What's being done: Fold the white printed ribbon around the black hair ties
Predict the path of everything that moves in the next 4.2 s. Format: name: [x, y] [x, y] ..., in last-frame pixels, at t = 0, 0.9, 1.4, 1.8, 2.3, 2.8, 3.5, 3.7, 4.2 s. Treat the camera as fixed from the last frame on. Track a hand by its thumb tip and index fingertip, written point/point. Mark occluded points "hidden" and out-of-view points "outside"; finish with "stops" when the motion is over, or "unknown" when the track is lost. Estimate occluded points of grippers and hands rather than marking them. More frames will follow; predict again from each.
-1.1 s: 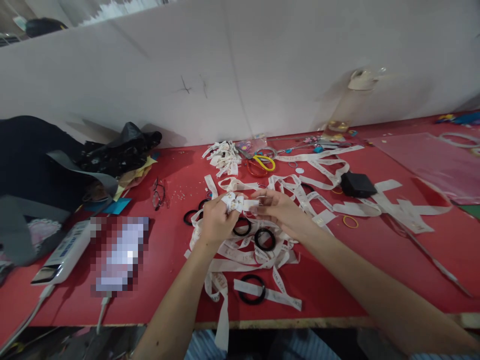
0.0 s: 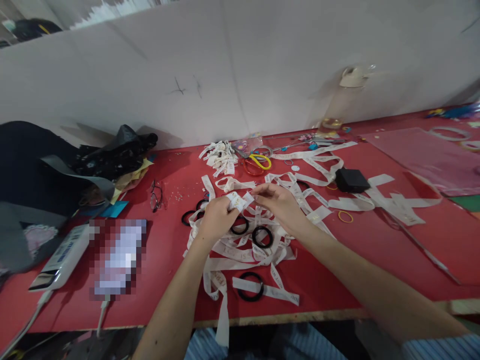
left hand: [235, 209]/[228, 214] [233, 208]/[233, 213] [232, 208]/[241, 205] [231, 211]/[240, 202] [235, 212]/[244, 201] [235, 211]/[242, 202] [229, 209]/[238, 201] [231, 207]/[240, 202] [237, 211]/[252, 201]

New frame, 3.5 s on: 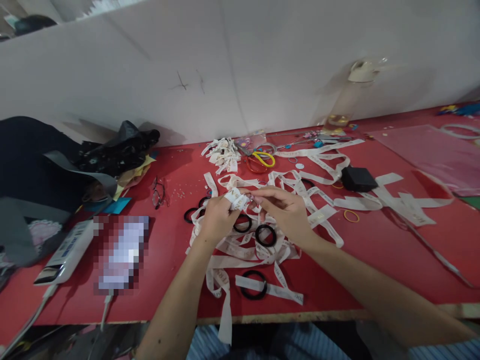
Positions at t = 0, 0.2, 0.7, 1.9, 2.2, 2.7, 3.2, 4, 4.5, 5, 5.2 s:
white printed ribbon bundle: [238, 199] [237, 198] [242, 201] [226, 195] [230, 196] [238, 201] [229, 196] [226, 194] [227, 194] stops
left hand: [233, 207]/[242, 199] [234, 205]/[244, 199] [240, 208]/[255, 199] [230, 178]/[237, 190] [240, 186]/[240, 204] [251, 199]/[247, 208] [237, 188]/[232, 200] [234, 187]/[229, 199] [237, 187]/[231, 199] [244, 189]/[236, 200] [242, 188]/[232, 200]
right hand: [256, 198]/[250, 193] [256, 197]/[254, 194] [261, 193]/[260, 191] [259, 210]/[253, 217] [261, 199]/[256, 199] [252, 208]/[250, 210] [272, 222]/[260, 229] [263, 225]/[261, 230] [256, 215]/[253, 215] [256, 200]/[256, 201] [255, 199]/[257, 200]

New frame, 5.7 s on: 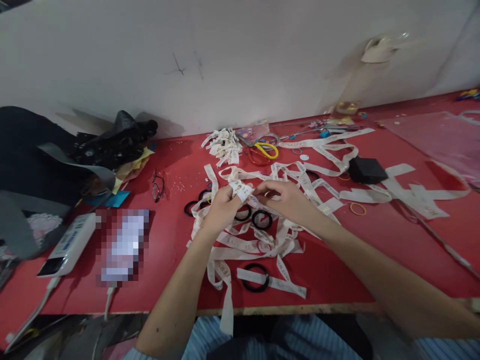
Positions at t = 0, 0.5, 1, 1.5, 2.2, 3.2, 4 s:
right hand: [260, 198]/[255, 197] [262, 197]/[255, 195] [261, 197]/[254, 196] [257, 193]/[258, 193] [262, 185]/[257, 184] [264, 194]/[263, 190] [254, 190]/[258, 190]

